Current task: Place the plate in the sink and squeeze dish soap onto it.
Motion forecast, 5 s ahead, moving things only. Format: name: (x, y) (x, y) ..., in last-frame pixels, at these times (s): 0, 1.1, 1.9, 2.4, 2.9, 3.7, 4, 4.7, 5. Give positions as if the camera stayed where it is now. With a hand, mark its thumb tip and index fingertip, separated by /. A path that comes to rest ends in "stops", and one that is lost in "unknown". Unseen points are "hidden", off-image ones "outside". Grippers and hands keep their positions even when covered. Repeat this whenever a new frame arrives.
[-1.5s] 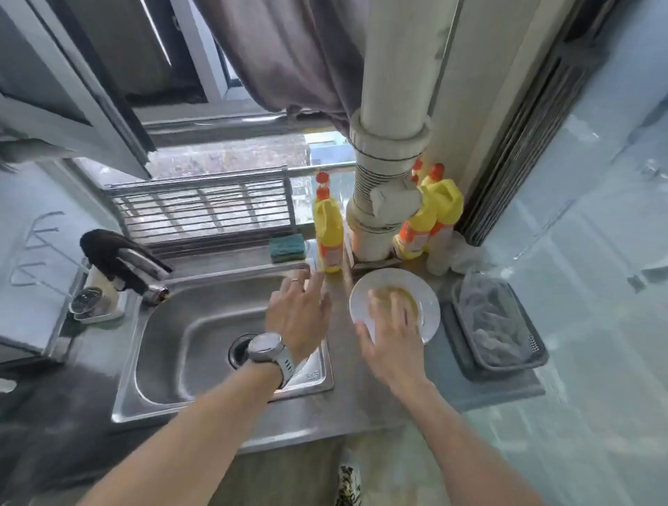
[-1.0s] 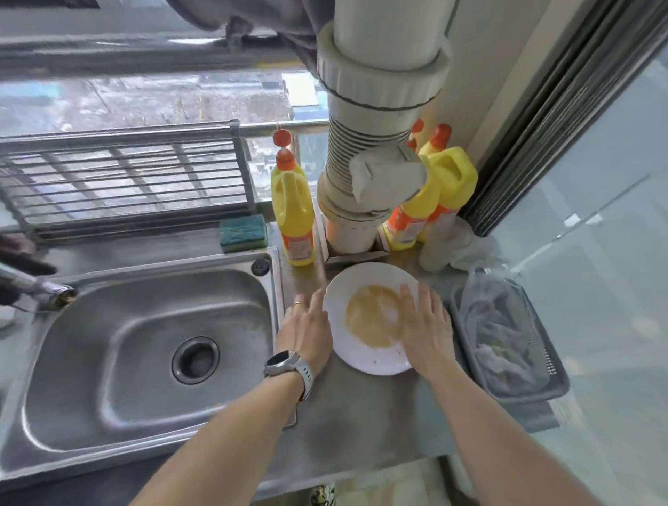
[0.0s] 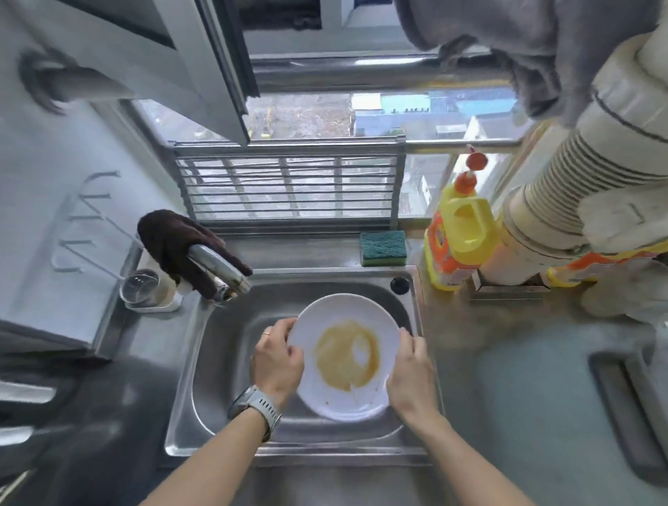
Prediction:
yellow dish soap bottle: (460, 236) (460, 236) (390, 277) (271, 367) (268, 391) (268, 392) (264, 392) (332, 339) (461, 318)
left hand: (290, 350)/(298, 324) (395, 280)/(397, 276) (396, 242)/(389, 243) (242, 370)/(245, 356) (243, 395)/(243, 382) (248, 390)/(247, 379) (248, 394)/(242, 383) (332, 357)/(325, 343) (443, 280)/(432, 261)
right hand: (405, 368)/(404, 327) (431, 296)/(431, 293) (402, 244)/(408, 229) (285, 335)/(297, 344) (279, 363)/(292, 367) (277, 358)/(287, 368) (270, 357)/(285, 365) (310, 333)/(341, 311) (476, 300)/(488, 281)

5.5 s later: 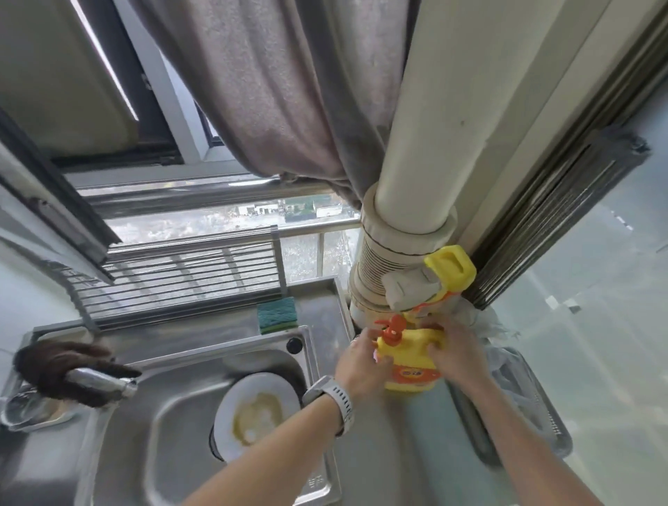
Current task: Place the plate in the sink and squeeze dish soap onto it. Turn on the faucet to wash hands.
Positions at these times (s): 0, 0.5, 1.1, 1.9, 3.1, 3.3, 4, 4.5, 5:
yellow dish soap bottle: (408, 357) (439, 353) (404, 364) stops
left hand: (392, 358)/(386, 338) (387, 360)/(379, 343) (146, 421)/(149, 420) (124, 397)/(125, 396) (123, 387)/(129, 390) (128, 392)/(118, 390) (124, 390)/(117, 390) (125, 388)/(120, 394) (127, 386)/(123, 394)
right hand: (432, 350)/(417, 328) (467, 352)/(463, 329) (163, 420)/(154, 432) (128, 387)/(136, 389) (132, 391)/(124, 402) (131, 389)/(124, 396) (112, 395)/(123, 395) (121, 391)/(130, 395) (128, 392)/(126, 401)

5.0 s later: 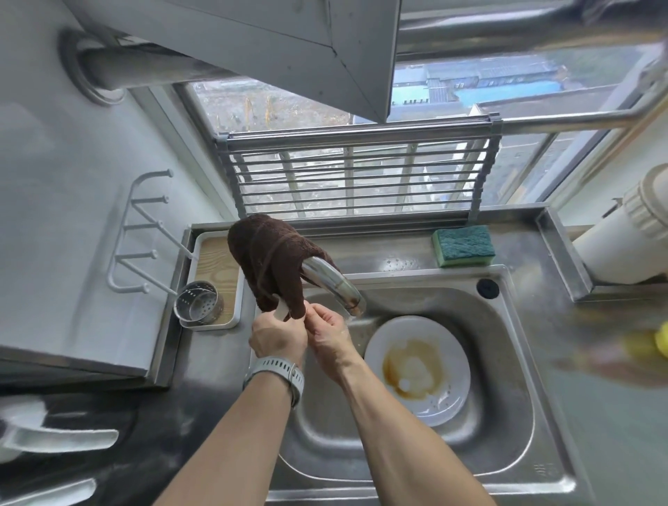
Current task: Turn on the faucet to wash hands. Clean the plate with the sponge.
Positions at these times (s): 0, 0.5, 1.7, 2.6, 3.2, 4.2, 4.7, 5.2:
white plate: (416, 369) (416, 369) (404, 373) (399, 373) (395, 372) (396, 372) (395, 378) (400, 381)
green sponge: (463, 246) (463, 246) (441, 348) (409, 380) (378, 350) (367, 375) (400, 352) (385, 391)
left hand: (298, 300)/(289, 309) (302, 315)/(304, 326) (372, 387)/(364, 380) (368, 391)/(358, 380) (362, 388)/(355, 378) (363, 387)/(361, 379) (365, 396)/(367, 383) (361, 383)/(363, 368)
right hand: (298, 309)/(292, 318) (330, 317)/(315, 325) (438, 368)/(442, 334) (409, 387)/(404, 356) (380, 356)/(376, 333) (367, 383)/(365, 363) (398, 360)/(399, 341) (382, 395)/(380, 367)

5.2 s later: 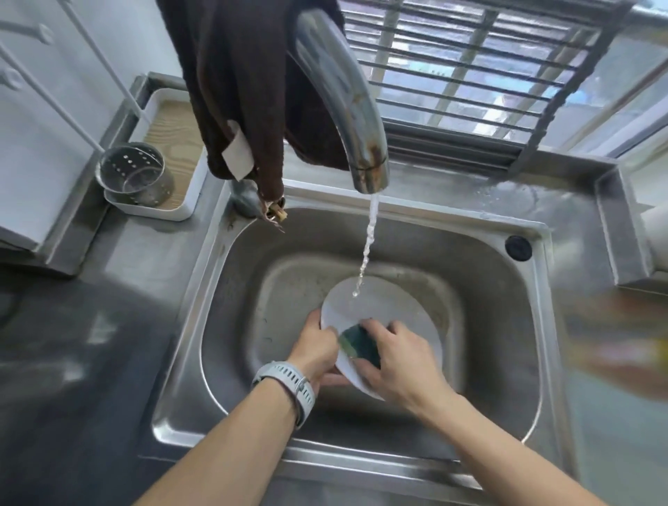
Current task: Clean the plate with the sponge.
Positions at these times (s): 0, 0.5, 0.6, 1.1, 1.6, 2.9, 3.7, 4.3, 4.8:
white plate: (381, 336) (378, 327) (378, 326) (389, 323) (384, 336) (380, 311) (394, 334) (389, 324) (390, 317)
green sponge: (360, 344) (357, 296) (391, 308) (360, 328) (361, 289) (359, 361) (377, 273) (333, 303) (336, 292)
left hand: (333, 328)/(339, 312) (314, 293)/(325, 298) (314, 290)/(318, 292) (311, 283)/(321, 292) (305, 292)/(318, 299) (304, 286)/(328, 302) (318, 289)/(324, 303) (309, 290)/(337, 305) (312, 286)/(337, 301)
right hand: (356, 348)/(361, 316) (352, 303)/(357, 279) (385, 311)/(392, 290) (352, 329)/(357, 296) (354, 296)/(361, 264) (347, 373)/(354, 322) (369, 283)/(385, 259) (328, 315)/(338, 282) (330, 300)/(342, 274)

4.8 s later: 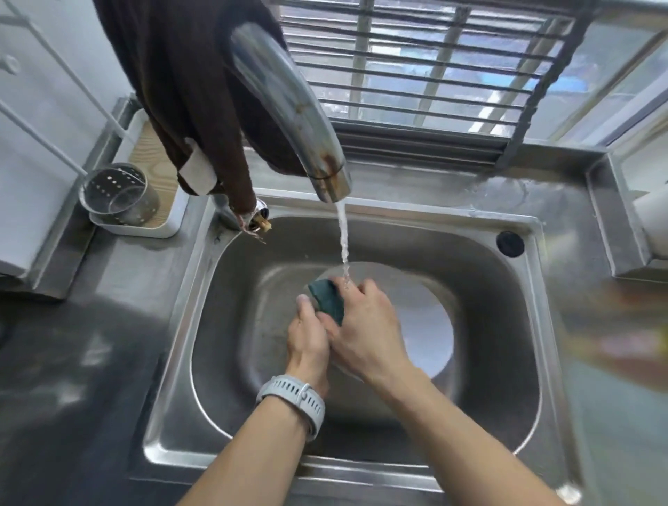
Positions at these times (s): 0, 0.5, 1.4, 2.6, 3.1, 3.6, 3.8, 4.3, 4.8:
white plate: (384, 321) (378, 335) (372, 338) (359, 338) (378, 318) (362, 337) (353, 329) (359, 318) (345, 319)
green sponge: (327, 299) (400, 289) (327, 283) (411, 303) (332, 342) (442, 315) (425, 313) (430, 297) (399, 311)
left hand: (303, 294)/(331, 307) (300, 298)/(317, 303) (288, 293)/(305, 311) (295, 291)/(315, 298) (304, 301)/(341, 317) (295, 317)/(300, 306) (300, 324)/(311, 306) (322, 337)/(317, 328) (334, 323)/(337, 319)
right hand: (321, 308)/(333, 281) (396, 297)/(410, 267) (324, 294)/(329, 262) (405, 307)/(421, 284) (320, 356)/(324, 306) (419, 304)/(437, 294) (406, 318)/(407, 313) (420, 307)/(420, 305) (384, 301)/(393, 292)

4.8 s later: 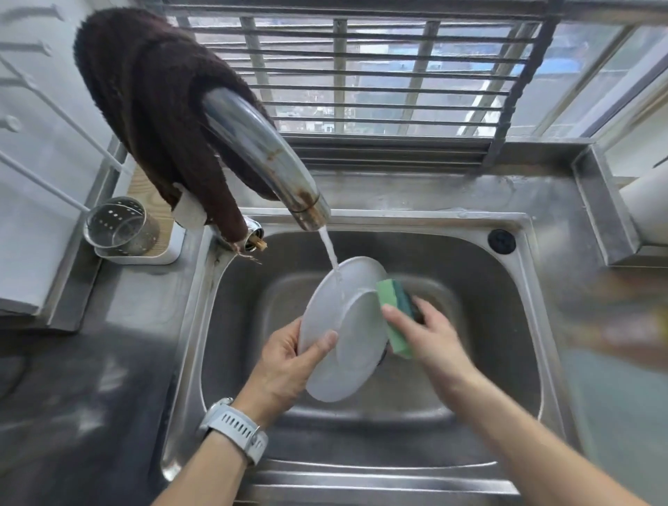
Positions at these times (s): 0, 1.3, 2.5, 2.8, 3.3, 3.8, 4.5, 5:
white plate: (345, 329) (347, 337) (338, 328) (349, 334) (364, 332) (343, 323) (355, 353) (341, 330)
green sponge: (398, 316) (339, 316) (399, 332) (373, 263) (313, 325) (373, 367) (297, 285) (392, 369)
left hand: (335, 333)/(338, 329) (306, 299)/(305, 317) (293, 288)/(299, 308) (303, 291)/(312, 315) (301, 289)/(333, 300) (279, 306)/(288, 309) (286, 311)/(297, 322) (303, 299)/(307, 306)
right hand: (382, 308)/(391, 297) (328, 324)/(337, 285) (390, 323)/(407, 307) (362, 254)/(375, 239) (302, 351)/(300, 302) (367, 398)/(364, 340) (287, 292)/(295, 260) (379, 358)/(398, 342)

